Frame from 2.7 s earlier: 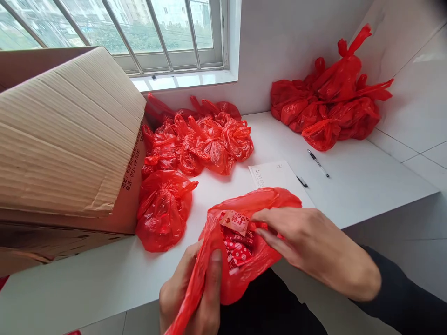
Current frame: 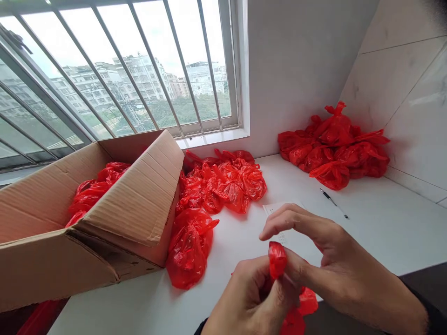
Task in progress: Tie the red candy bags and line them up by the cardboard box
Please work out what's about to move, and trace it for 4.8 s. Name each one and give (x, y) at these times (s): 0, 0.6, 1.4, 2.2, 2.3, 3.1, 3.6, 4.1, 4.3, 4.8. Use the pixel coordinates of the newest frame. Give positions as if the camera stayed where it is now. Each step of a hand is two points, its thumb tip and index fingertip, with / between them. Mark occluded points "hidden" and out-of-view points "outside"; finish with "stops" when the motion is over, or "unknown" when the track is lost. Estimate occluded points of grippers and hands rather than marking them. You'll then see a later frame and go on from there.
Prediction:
red plastic candy bag: hidden (278, 270) (272, 254) (264, 238) (262, 240) (263, 247) (261, 251) (265, 253) (266, 250) (263, 247)
left hand: (292, 258)/(290, 299) (263, 267)/(264, 251) (235, 246)/(240, 238) (237, 252)/(241, 228) (233, 255)/(237, 231) (257, 263)/(263, 238) (263, 269)/(267, 244) (264, 268)/(267, 242) (262, 265)/(267, 240) (261, 262)/(266, 241)
right hand: (273, 252)/(265, 246) (266, 236)/(249, 225) (249, 252)/(258, 262) (261, 226)/(261, 232) (265, 227)/(265, 233) (279, 239)/(278, 243) (279, 257)/(267, 237) (277, 263)/(265, 242) (278, 264)/(267, 240) (275, 269)/(263, 242)

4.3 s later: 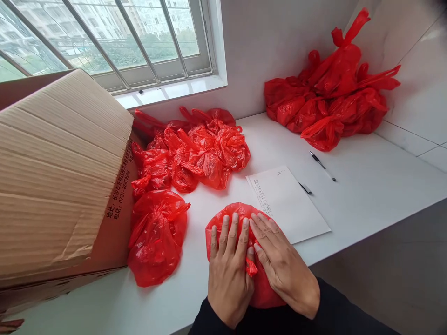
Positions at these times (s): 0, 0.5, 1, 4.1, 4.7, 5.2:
red plastic candy bag: (246, 253) (243, 249) (202, 241) (186, 236) stops
red plastic candy bag: (340, 69) (340, 69) (340, 69) (287, 160) (260, 281) (266, 301)
left hand: (243, 250)/(248, 223) (242, 247)/(247, 224) (177, 181)/(177, 192) (234, 205)/(228, 182) (249, 246)/(246, 238) (249, 250)/(245, 252)
right hand: (260, 247)/(248, 222) (257, 251)/(244, 225) (242, 260)/(233, 266) (291, 141)/(287, 143) (257, 259)/(251, 241) (287, 210)/(276, 206)

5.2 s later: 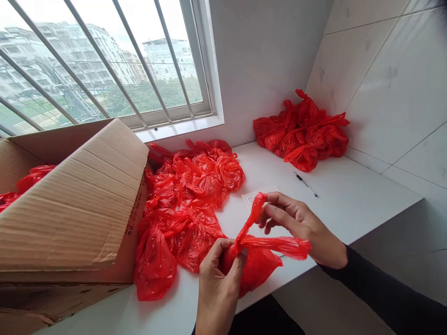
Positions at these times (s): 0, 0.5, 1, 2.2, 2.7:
red plastic candy bag: (251, 265) (243, 262) (243, 260) (251, 266) (249, 254)
left hand: (244, 248)/(242, 253) (225, 260)/(222, 258) (218, 268)/(212, 263) (217, 266)/(208, 263) (206, 256)/(202, 255)
right hand: (266, 211)/(260, 210) (271, 227)/(268, 216) (269, 227)/(264, 225) (275, 229)/(272, 231) (304, 230)/(298, 231)

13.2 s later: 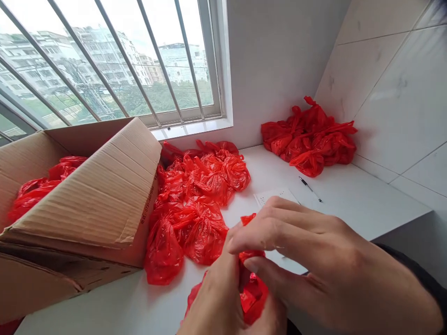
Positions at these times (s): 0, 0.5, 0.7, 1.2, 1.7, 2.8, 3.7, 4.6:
red plastic candy bag: (248, 293) (238, 295) (247, 295) (243, 288) (239, 281) (243, 281) (246, 232) (228, 220)
left hand: (277, 264)/(264, 255) (242, 252)/(251, 259) (240, 280)/(257, 274) (219, 261)/(227, 235) (206, 295)/(201, 290) (238, 281)/(238, 252) (217, 206)/(224, 200) (228, 208)/(230, 198)
right hand: (253, 260)/(233, 263) (249, 258)/(239, 250) (243, 246)/(223, 237) (236, 246)/(237, 251) (272, 226)/(275, 237) (251, 263)/(237, 244) (298, 223)/(281, 230) (235, 239)/(231, 216)

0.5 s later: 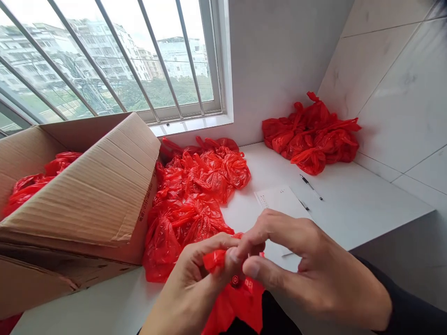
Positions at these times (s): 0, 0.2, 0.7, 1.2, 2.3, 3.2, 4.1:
red plastic candy bag: (236, 300) (245, 299) (241, 290) (237, 280) (242, 280) (245, 231) (227, 218)
left hand: (241, 253)/(250, 260) (238, 281)/(256, 276) (217, 261)/(225, 235) (204, 294)/(199, 289) (236, 279)/(236, 251) (216, 205)/(223, 198) (226, 206)/(229, 196)
right hand: (248, 261)/(238, 252) (242, 247)/(221, 237) (235, 246)/(235, 251) (271, 225)/(275, 236) (250, 261)/(236, 243) (298, 222)/(281, 230) (234, 238)/(230, 214)

